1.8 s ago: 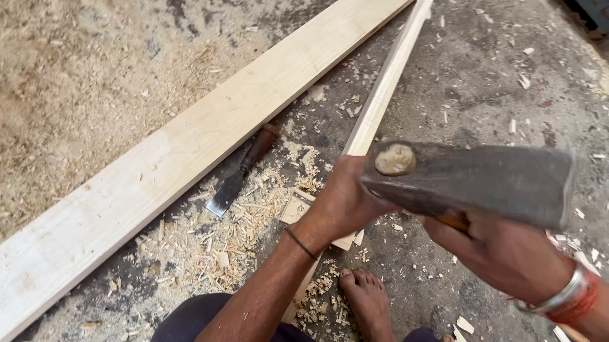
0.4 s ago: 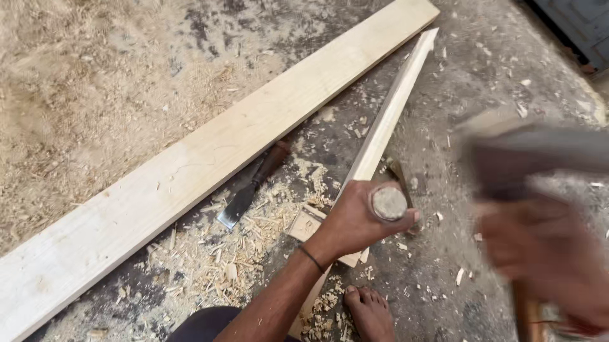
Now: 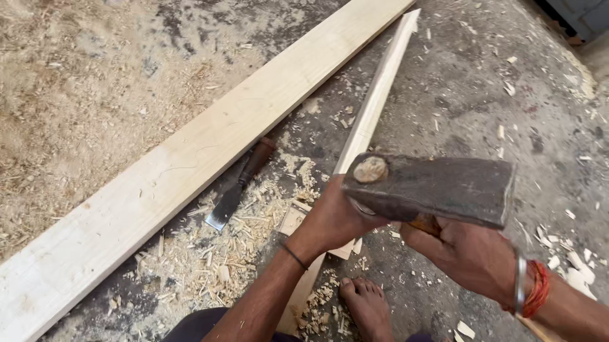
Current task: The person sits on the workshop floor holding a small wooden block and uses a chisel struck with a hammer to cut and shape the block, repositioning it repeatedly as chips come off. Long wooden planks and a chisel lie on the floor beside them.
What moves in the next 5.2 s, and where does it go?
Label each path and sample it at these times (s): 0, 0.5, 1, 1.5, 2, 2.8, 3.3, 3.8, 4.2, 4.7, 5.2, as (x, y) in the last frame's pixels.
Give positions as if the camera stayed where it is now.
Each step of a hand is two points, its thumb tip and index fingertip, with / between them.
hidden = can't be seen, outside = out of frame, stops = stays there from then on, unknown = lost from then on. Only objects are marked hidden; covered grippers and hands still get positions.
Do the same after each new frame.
adze-style hammer with wooden handle: (426, 198) (501, 265) (531, 265) (525, 272) (524, 281) (519, 262) (455, 196) (449, 190) (561, 206) (564, 254) (463, 189)
chisel with round pale-topped handle: (364, 203) (381, 117) (363, 146) (362, 154) (365, 156) (391, 175) (375, 192) (369, 196) (386, 184) (379, 187) (370, 210)
left hand: (395, 215)/(393, 187) (403, 130)/(392, 136) (403, 147)/(391, 152) (402, 157)/(385, 164) (408, 160)/(391, 170) (421, 177)/(409, 181) (425, 201)/(415, 178) (422, 197)/(410, 165) (418, 191)/(405, 193) (413, 193)/(398, 190) (398, 221)/(388, 209)
right hand: (358, 264)/(360, 257) (440, 245)/(449, 264) (472, 246)/(479, 269) (474, 252)/(479, 276) (349, 287)/(351, 292) (352, 292)/(349, 287) (352, 294)/(349, 286) (354, 288)/(354, 285) (352, 286)/(353, 280) (360, 281)/(363, 283) (425, 223)/(430, 227)

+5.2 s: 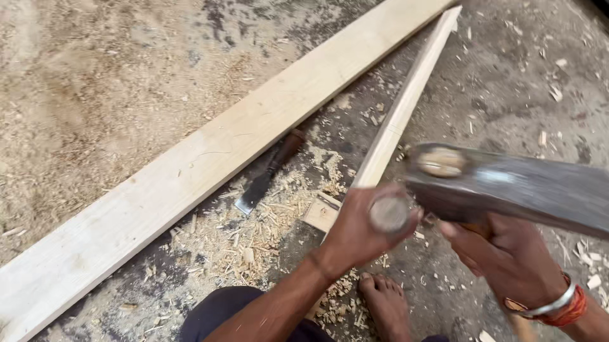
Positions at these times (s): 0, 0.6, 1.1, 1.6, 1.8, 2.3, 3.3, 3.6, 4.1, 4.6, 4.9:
adze-style hammer with wooden handle: (485, 199) (544, 291) (540, 282) (539, 296) (538, 296) (528, 274) (579, 288) (485, 222) (479, 217) (531, 273) (542, 272)
chisel with round pale-topped handle: (389, 213) (406, 162) (377, 161) (376, 161) (379, 165) (403, 184) (412, 203) (399, 214) (395, 212) (410, 224) (381, 142)
left hand: (416, 225)/(407, 213) (432, 175)/(421, 179) (411, 161)/(399, 172) (412, 162)/(400, 169) (418, 166)/(407, 173) (434, 197)/(422, 191) (429, 231)/(424, 202) (429, 240)/(434, 207) (417, 242)/(425, 212) (438, 238)/(423, 231) (436, 155)/(420, 152)
right hand: (443, 230)/(448, 235) (483, 268)/(488, 288) (488, 260)/(495, 283) (362, 285)/(360, 296) (367, 286)/(364, 296) (362, 292)/(362, 287) (368, 282)/(370, 284) (363, 284)/(365, 283) (376, 265)/(379, 266) (471, 245)/(475, 264) (487, 245)/(488, 267)

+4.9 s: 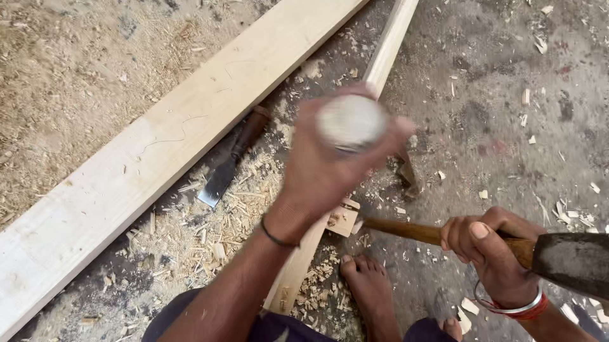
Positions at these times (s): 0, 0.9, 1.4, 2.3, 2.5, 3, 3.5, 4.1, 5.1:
adze-style hammer with wooden handle: (538, 255) (517, 243) (514, 225) (509, 200) (477, 234) (474, 234) (491, 234) (476, 244) (504, 293)
chisel with round pale-topped handle: (351, 123) (373, 158) (377, 170) (369, 174) (360, 177) (365, 186) (371, 197) (338, 293) (388, 202)
left hand: (419, 136)/(400, 133) (399, 165)/(388, 163) (402, 173)/(395, 160) (395, 177)/(383, 177) (393, 178)/(381, 182) (398, 190)/(379, 200) (407, 208)/(386, 212) (377, 298)/(359, 289) (430, 211)/(412, 214)
right hand: (477, 228)/(478, 251) (451, 225)/(456, 244) (351, 253)/(350, 242) (445, 215)/(454, 219) (426, 216)/(431, 235) (413, 216)/(419, 238) (429, 220)/(438, 242) (426, 230)/(429, 241) (369, 278)/(371, 265)

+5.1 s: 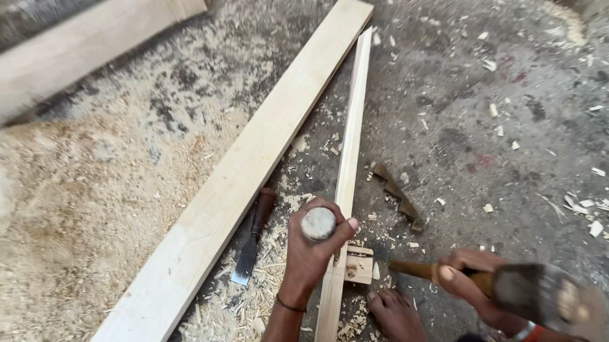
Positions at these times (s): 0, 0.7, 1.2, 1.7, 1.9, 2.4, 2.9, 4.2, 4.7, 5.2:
adze-style hammer with wooden handle: (509, 288) (515, 283) (539, 245) (547, 205) (436, 213) (437, 252) hidden (540, 267) (548, 265) (570, 272)
chisel with round pale-topped handle: (318, 224) (367, 237) (379, 225) (378, 225) (376, 232) (391, 223) (392, 222) (382, 242) (388, 247) (378, 286)
left hand: (354, 223)/(343, 229) (396, 245)/(390, 243) (402, 235)/(397, 228) (402, 234)/(393, 223) (407, 239)/(398, 202) (416, 229)/(403, 223) (419, 232)/(405, 233) (419, 244)/(406, 246) (428, 252)/(409, 259) (419, 286)/(403, 289)
right hand: (375, 307)/(373, 293) (451, 264)/(462, 287) (567, 176)/(533, 188) (567, 191)/(537, 164) (429, 253)/(424, 218) (457, 219)/(455, 204) (452, 209)/(456, 210) (471, 252)/(480, 272) (481, 256)/(486, 274) (499, 266)/(507, 286)

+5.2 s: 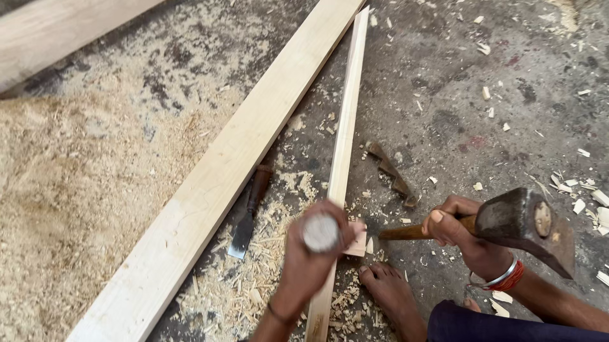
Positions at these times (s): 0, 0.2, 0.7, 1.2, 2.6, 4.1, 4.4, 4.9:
adze-style hammer with wooden handle: (495, 223) (499, 223) (521, 231) (521, 228) (499, 231) (464, 171) (537, 164) (487, 183)
chisel with round pale-topped handle: (321, 233) (306, 181) (326, 192) (349, 188) (366, 305) (364, 206) (376, 200) (368, 173)
left hand: (355, 231)/(343, 235) (344, 170)/(334, 182) (355, 182)/(348, 192) (378, 181)/(370, 188) (401, 308)/(393, 306) (390, 217)/(379, 182) (398, 213)/(388, 197) (398, 179)/(389, 174)
right hand: (438, 222)/(445, 240) (440, 216)/(447, 233) (374, 282)/(376, 278) (372, 276)/(377, 272) (435, 222)/(450, 241) (377, 282)/(374, 272) (371, 279)/(371, 270) (450, 216)/(452, 217)

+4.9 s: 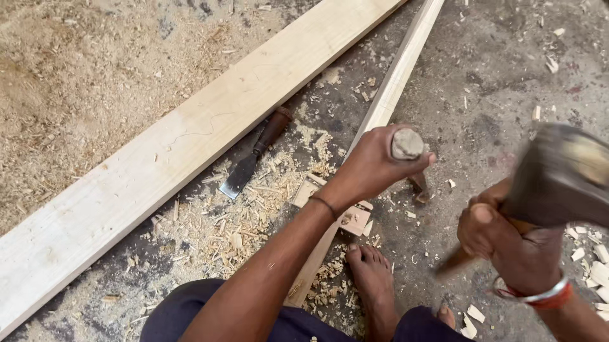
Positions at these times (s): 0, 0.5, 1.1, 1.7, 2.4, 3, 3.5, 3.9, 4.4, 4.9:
adze-style hammer with wooden handle: (538, 195) (534, 233) (533, 244) (529, 240) (566, 275) (518, 162) (472, 189) (524, 236) (519, 240) (527, 246)
chisel with round pale-topped handle: (406, 144) (354, 216) (367, 149) (380, 163) (390, 171) (389, 179) (378, 186) (388, 199) (360, 162) (353, 167)
left hand: (440, 161)/(429, 153) (390, 233)/(378, 227) (402, 153)/(394, 153) (414, 165)/(403, 165) (413, 183)/(404, 169) (415, 198)/(409, 177) (405, 196)/(397, 180) (414, 210)/(398, 202) (402, 180)/(387, 180) (394, 171)/(381, 177)
right hand: (479, 217)/(479, 220) (476, 214)/(480, 240) (487, 220)/(483, 248) (478, 212)/(479, 242) (357, 242)/(357, 238) (368, 241)/(373, 233) (431, 222)/(435, 210) (458, 212)/(461, 232) (457, 216)/(457, 233) (469, 218)/(474, 239)

